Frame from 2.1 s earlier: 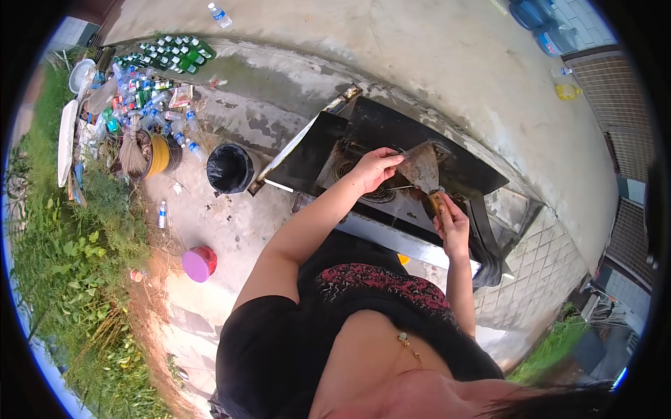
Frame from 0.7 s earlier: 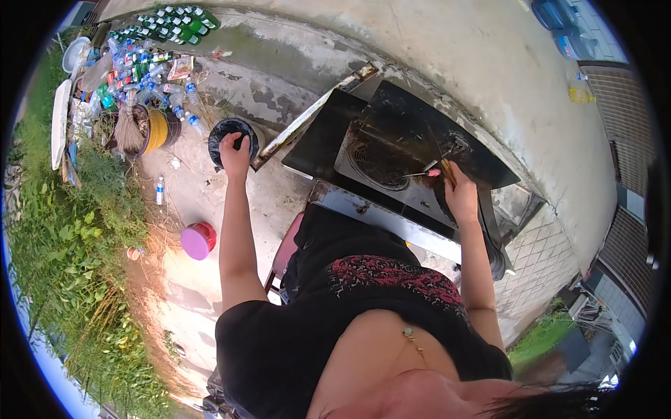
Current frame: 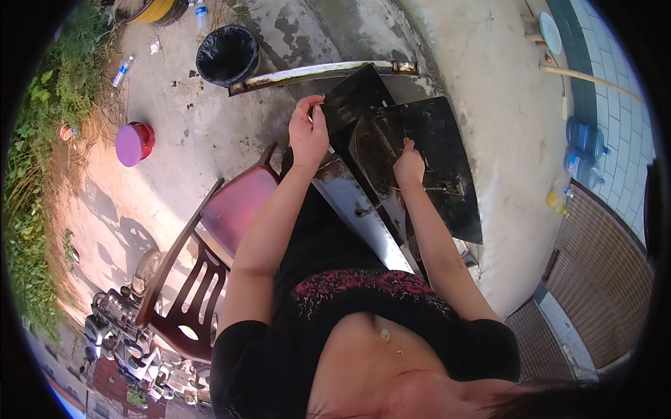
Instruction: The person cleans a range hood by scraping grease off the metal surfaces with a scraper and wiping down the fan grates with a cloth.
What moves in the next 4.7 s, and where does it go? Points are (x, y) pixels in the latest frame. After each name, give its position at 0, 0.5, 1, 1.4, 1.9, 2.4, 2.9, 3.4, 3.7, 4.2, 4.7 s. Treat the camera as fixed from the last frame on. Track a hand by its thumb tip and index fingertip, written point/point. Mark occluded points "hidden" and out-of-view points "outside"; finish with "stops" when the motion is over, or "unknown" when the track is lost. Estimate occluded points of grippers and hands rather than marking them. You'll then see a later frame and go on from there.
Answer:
metal scraper with wooden handle: (405, 136) (394, 134) (399, 141) (410, 163) (416, 174) (424, 181) (430, 187) (430, 187) (425, 190) (422, 187) (419, 186)
right hand: (402, 160)/(413, 141) (394, 154)/(402, 140) (402, 156)/(407, 147) (405, 179)/(415, 165) (412, 192)/(419, 174) (423, 199)/(426, 181) (421, 206)/(434, 185) (424, 194)/(431, 183) (421, 194)/(428, 188) (417, 190)/(423, 186) (413, 189)/(418, 184)

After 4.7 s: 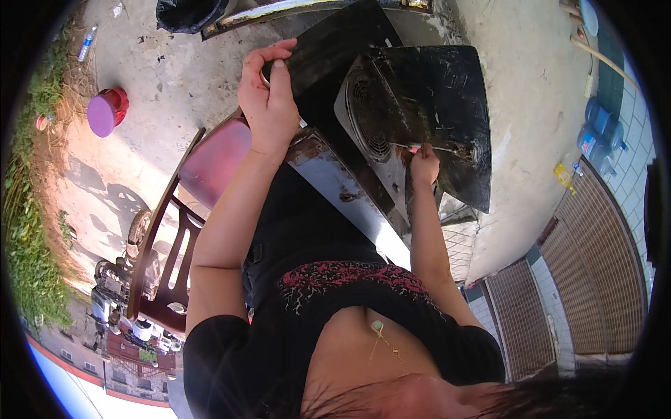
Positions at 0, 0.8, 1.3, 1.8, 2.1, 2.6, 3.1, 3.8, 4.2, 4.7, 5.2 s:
metal scraper with wooden handle: (426, 147) (419, 153) (421, 152) (411, 135) (426, 140) (419, 132) (416, 121) (410, 126) (405, 122) (419, 129) (405, 138)
right hand: (418, 149)/(425, 144) (415, 157)/(425, 149) (417, 154)/(426, 147) (406, 134)/(412, 130) (421, 144)/(426, 137) (414, 134)/(418, 130) (413, 122)/(410, 119) (406, 131)/(406, 128) (401, 129)/(403, 121) (415, 134)/(418, 127) (405, 136)/(404, 140)

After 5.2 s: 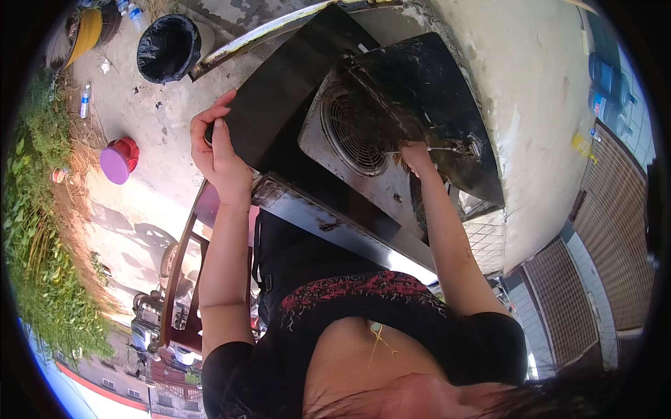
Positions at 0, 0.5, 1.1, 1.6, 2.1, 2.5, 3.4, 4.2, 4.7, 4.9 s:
metal scraper with wooden handle: (401, 144) (408, 143) (398, 143) (389, 119) (404, 148) (442, 161) (425, 159) (413, 243) (439, 237) (466, 235)
right hand: (399, 141)/(400, 146) (407, 147)/(415, 152) (398, 146)/(401, 140) (386, 124)/(386, 125) (400, 161)/(411, 152) (441, 179)/(452, 171) (414, 172)/(429, 157) (390, 277)/(420, 260) (412, 271)/(434, 259) (436, 266)/(451, 254)

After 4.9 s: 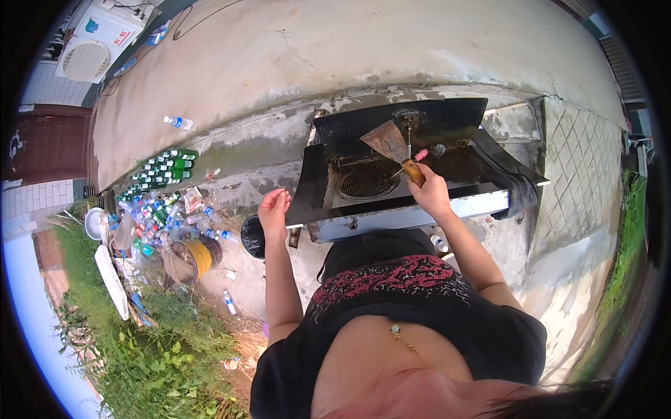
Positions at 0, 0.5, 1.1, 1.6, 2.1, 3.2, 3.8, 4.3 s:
metal scraper with wooden handle: (394, 150) (412, 144) (412, 150) (400, 182) (395, 167) (385, 155) (389, 155) (396, 157)
left hand: (281, 192)/(280, 189) (225, 259)/(226, 259) (221, 242)/(219, 241) (387, 159)/(395, 172) (391, 157)/(400, 162) (385, 148)/(387, 153) (389, 150)/(392, 153) (349, 148)/(344, 150)
right hand: (412, 180)/(415, 165) (424, 171)/(431, 158) (423, 177)/(429, 165) (403, 190)/(405, 181) (396, 165)/(396, 165) (381, 151)/(383, 152) (384, 151)/(386, 152) (401, 152)/(399, 156)

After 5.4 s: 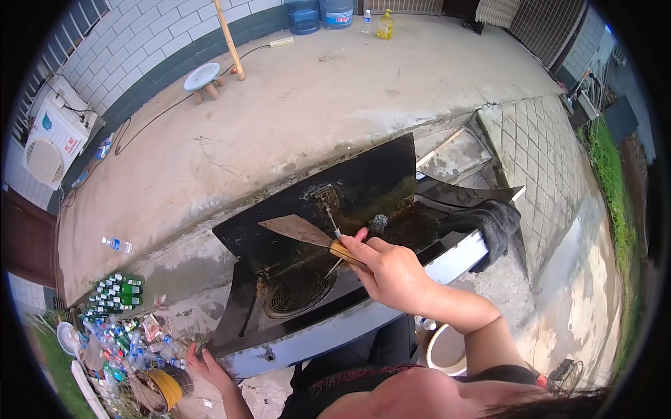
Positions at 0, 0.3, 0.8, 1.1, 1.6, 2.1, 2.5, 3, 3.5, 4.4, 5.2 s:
metal scraper with wooden handle: (312, 236) (321, 260) (322, 268) (325, 269) (323, 273) (325, 273) (281, 328) (205, 368) (205, 366) (201, 358) (205, 351)
left hand: (204, 352)/(194, 344) (201, 350)/(190, 342) (240, 368)/(221, 357) (240, 366)/(227, 357) (236, 366)/(226, 356) (236, 367)/(226, 356) (269, 369)/(251, 345) (196, 361)/(197, 344) (196, 359)/(197, 343) (208, 357)/(206, 352) (211, 353)/(208, 348)
right hand: (359, 264)/(348, 235) (356, 287)/(348, 266) (354, 284)/(347, 269) (354, 283)/(347, 269) (353, 288)/(348, 273) (356, 290)/(350, 276) (328, 338)/(319, 332) (302, 388)/(290, 378) (321, 332)/(322, 325) (320, 318)/(330, 317) (318, 328)/(333, 329)

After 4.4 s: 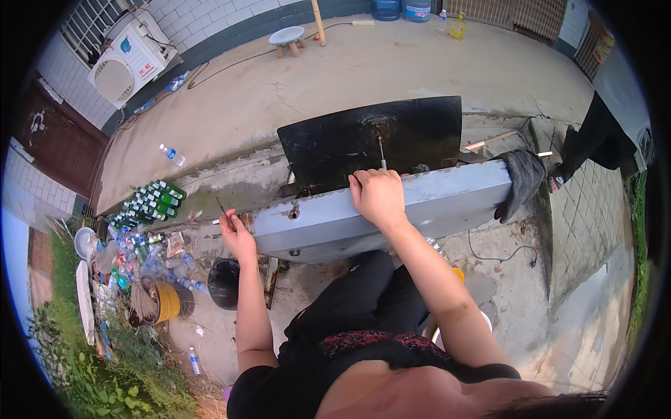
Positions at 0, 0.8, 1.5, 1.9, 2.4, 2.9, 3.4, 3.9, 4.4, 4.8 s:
metal scraper with wooden handle: (225, 214) (231, 211) (207, 261) (194, 301) (188, 321) (193, 309) (223, 338) (254, 404) (223, 325) (213, 310)
left hand: (232, 215)/(233, 210) (236, 213)/(236, 209) (203, 250)/(214, 242) (196, 295)/(203, 289) (184, 316)/(193, 309) (189, 305)/(193, 303) (218, 333)/(223, 332) (256, 393)/(259, 394) (219, 319)/(227, 318) (209, 305)/(218, 305)
right hand: (354, 179)/(362, 184) (350, 178)/(362, 188) (247, 221)/(243, 212) (240, 219)/(238, 212) (223, 226)/(220, 221) (216, 234)/(212, 229) (226, 227)/(225, 221) stops

